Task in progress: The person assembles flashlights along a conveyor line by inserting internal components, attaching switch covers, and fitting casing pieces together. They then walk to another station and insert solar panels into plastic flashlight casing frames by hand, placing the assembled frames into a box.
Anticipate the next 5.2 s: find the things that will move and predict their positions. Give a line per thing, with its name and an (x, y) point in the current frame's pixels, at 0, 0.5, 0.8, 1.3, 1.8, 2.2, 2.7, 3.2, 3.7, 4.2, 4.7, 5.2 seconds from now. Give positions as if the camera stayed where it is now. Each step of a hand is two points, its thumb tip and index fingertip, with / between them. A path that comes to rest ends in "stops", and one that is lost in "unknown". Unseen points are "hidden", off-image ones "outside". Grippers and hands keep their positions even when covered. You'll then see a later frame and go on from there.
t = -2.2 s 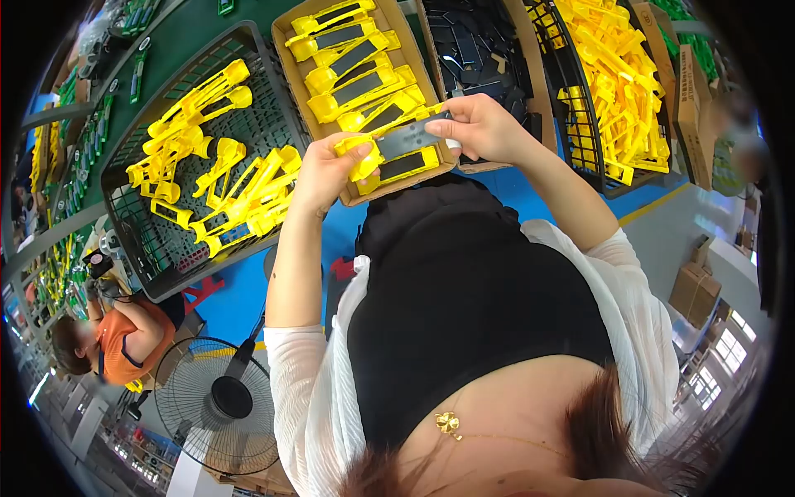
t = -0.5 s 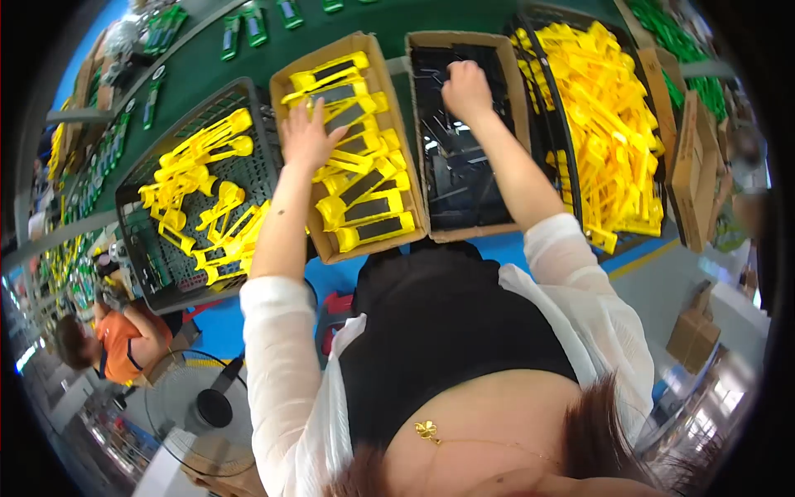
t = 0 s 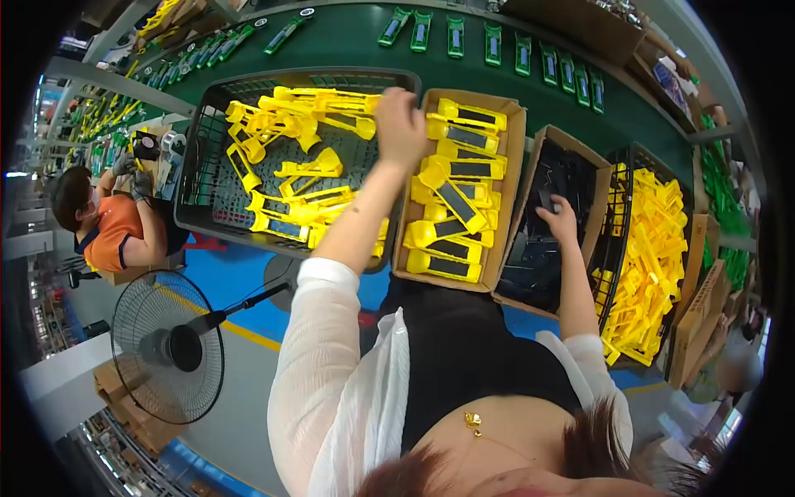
yellow plastic casing frame: hidden hidden hidden hidden hidden hidden hidden hidden (272, 149) (491, 199) (501, 217) (452, 193)
black solar panel: hidden hidden hidden hidden hidden hidden hidden hidden (522, 214) (503, 225) (491, 228) (521, 223)
left hand: (417, 115)/(408, 97) (352, 133)/(343, 112) (269, 448)/(307, 425) unknown
right hand: (541, 210)/(553, 197) (540, 248)/(546, 244) (528, 241)/(533, 237) (534, 241)/(538, 236) (534, 240)/(537, 234) (533, 235)/(536, 234) (527, 254)/(534, 255) (524, 237)/(530, 239) (522, 229)/(520, 221) (496, 226)/(487, 220) (506, 240)/(497, 247) (533, 234)/(525, 242)

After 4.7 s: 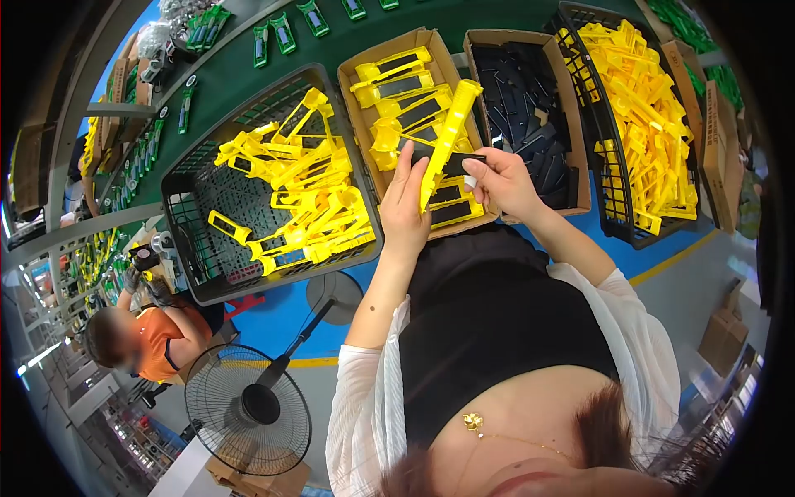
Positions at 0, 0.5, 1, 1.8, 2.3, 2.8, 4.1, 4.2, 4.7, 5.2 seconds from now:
yellow plastic casing frame: (447, 143) (393, 147) (442, 182) (445, 180) (441, 135) hidden hidden hidden hidden hidden
black solar panel: (447, 159) (478, 137) (457, 179) (450, 180) (440, 134) hidden hidden hidden hidden hidden
yellow plastic casing frame: hidden hidden hidden hidden hidden hidden (424, 101) (411, 101) (438, 171) (438, 169)
black solar panel: hidden hidden hidden hidden hidden hidden (455, 130) (465, 128) (457, 168) (445, 165)
left hand: (419, 188)/(425, 157) (390, 185)/(385, 171) (417, 190)/(421, 185) (426, 190)/(420, 182) (443, 145)/(432, 134) (384, 123)/(375, 110) (403, 140)/(412, 127) (396, 142)/(405, 128) (413, 176)/(415, 171) (412, 177)/(412, 171)
right hand: (468, 162)/(465, 173) (496, 141)/(494, 153) (474, 175)/(481, 180) (467, 175)/(482, 165) (481, 139)/(489, 135) (510, 98)/(518, 98) (469, 140)/(471, 136) (480, 138)/(484, 138) (474, 168)/(483, 171) (464, 161)/(489, 147)

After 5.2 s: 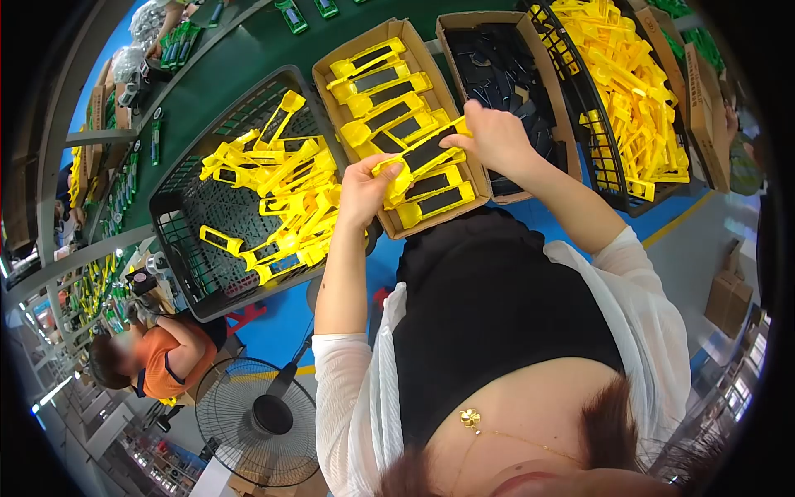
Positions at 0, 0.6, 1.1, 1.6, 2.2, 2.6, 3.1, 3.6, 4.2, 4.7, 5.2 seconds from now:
yellow plastic casing frame: (422, 155) (438, 156) (436, 175) (424, 164) (426, 173) (427, 171) (436, 171) (452, 179) (440, 174) stops
black solar panel: (429, 150) (440, 156) (436, 174) (454, 159) (443, 167) (445, 164) (443, 167) (457, 181) (442, 169) stops
left hand: (396, 166)/(396, 160) (440, 169)/(418, 172) (431, 189)/(425, 183) (409, 185)/(406, 178) (408, 183)/(406, 178) (409, 178)/(408, 174) (412, 182)/(410, 173) (452, 189)/(435, 189) (665, 357)/(683, 316) unknown
right hand: (448, 144)/(472, 128) (450, 155)/(461, 141) (450, 156)/(454, 162) (479, 143)/(490, 157) (463, 157)/(470, 170) (464, 156)/(473, 169) (460, 155)/(485, 145) (460, 187)/(473, 173) (689, 281)/(683, 265) unknown

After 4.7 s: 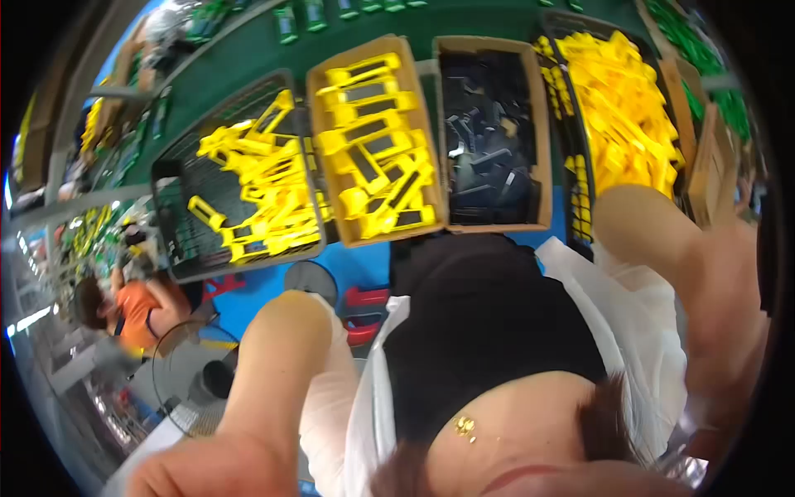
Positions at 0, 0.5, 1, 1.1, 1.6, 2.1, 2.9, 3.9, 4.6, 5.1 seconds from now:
yellow plastic casing frame: hidden hidden (184, 229) (184, 229) (184, 229) (267, 118) (193, 157) (386, 198) (395, 194) (405, 192)

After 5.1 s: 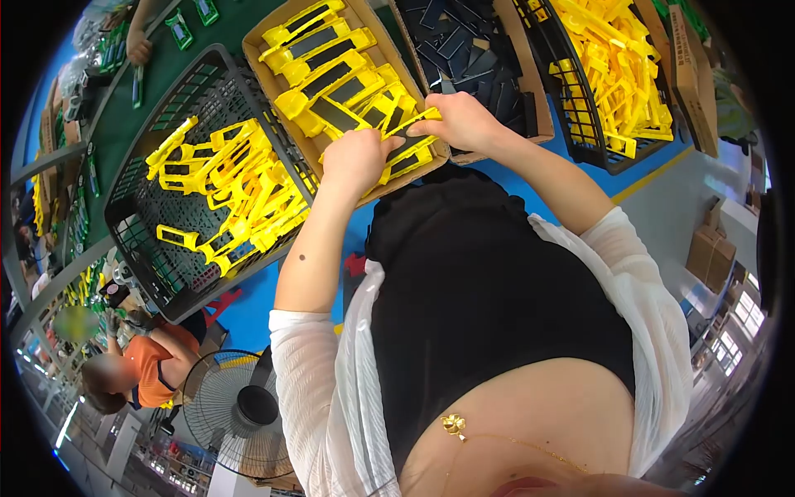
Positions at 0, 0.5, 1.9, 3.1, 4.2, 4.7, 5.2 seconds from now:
yellow plastic casing frame: (397, 130) (392, 149) (379, 122) hidden hidden hidden hidden
black solar panel: (404, 130) (393, 152) (385, 121) hidden hidden hidden hidden
yellow plastic casing frame: hidden hidden hidden (178, 158) (391, 93) (364, 147) (365, 144)
black solar panel: hidden hidden hidden (406, 56) (359, 98) (382, 139) (376, 137)
left hand: (400, 142)/(373, 153) (383, 150)/(364, 153) (381, 154)/(359, 104) (197, 199)/(199, 191) (339, 156)/(338, 124) (334, 164)/(335, 154) (340, 159)/(344, 150)
right hand: (413, 133)/(429, 116) (401, 149)/(414, 135) (462, 42)/(445, 30) (413, 52)/(409, 48) (387, 100)/(382, 110) (401, 130)/(416, 137) (393, 127)/(415, 124)

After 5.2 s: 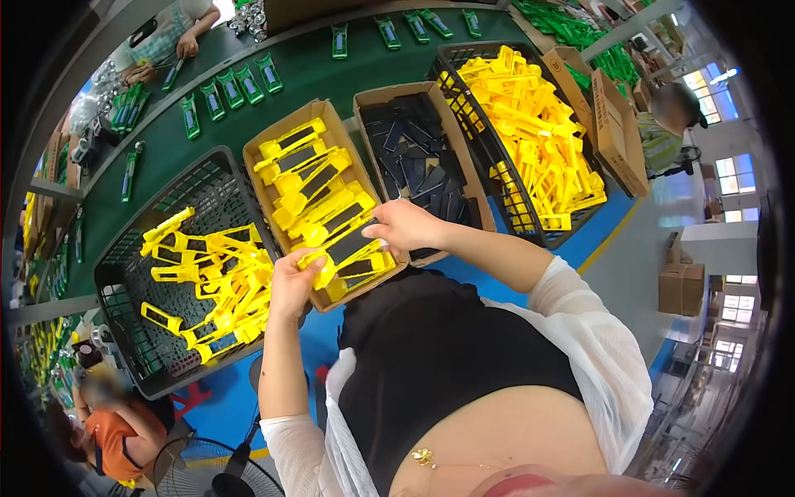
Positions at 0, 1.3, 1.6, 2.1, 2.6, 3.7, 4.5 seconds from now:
yellow plastic casing frame: (342, 250) (338, 219) stops
black solar panel: (350, 244) (343, 216) stops
yellow plastic casing frame: hidden hidden hidden hidden (267, 212) (363, 244) (363, 257)
black solar panel: hidden hidden hidden (404, 177) (380, 202) (377, 241) (368, 252)
left hand: (324, 259)/(327, 252) (374, 269)/(351, 234) (366, 259)/(346, 236) (265, 259)/(250, 268) (270, 250)/(275, 243) (342, 253)/(343, 251) (350, 271)/(352, 270)
right hand: (365, 234)/(381, 232) (411, 195)/(418, 188) (389, 171)/(398, 167) (414, 182)/(410, 178) (397, 206)/(399, 205) (390, 229)/(409, 236) (377, 243)/(394, 246)

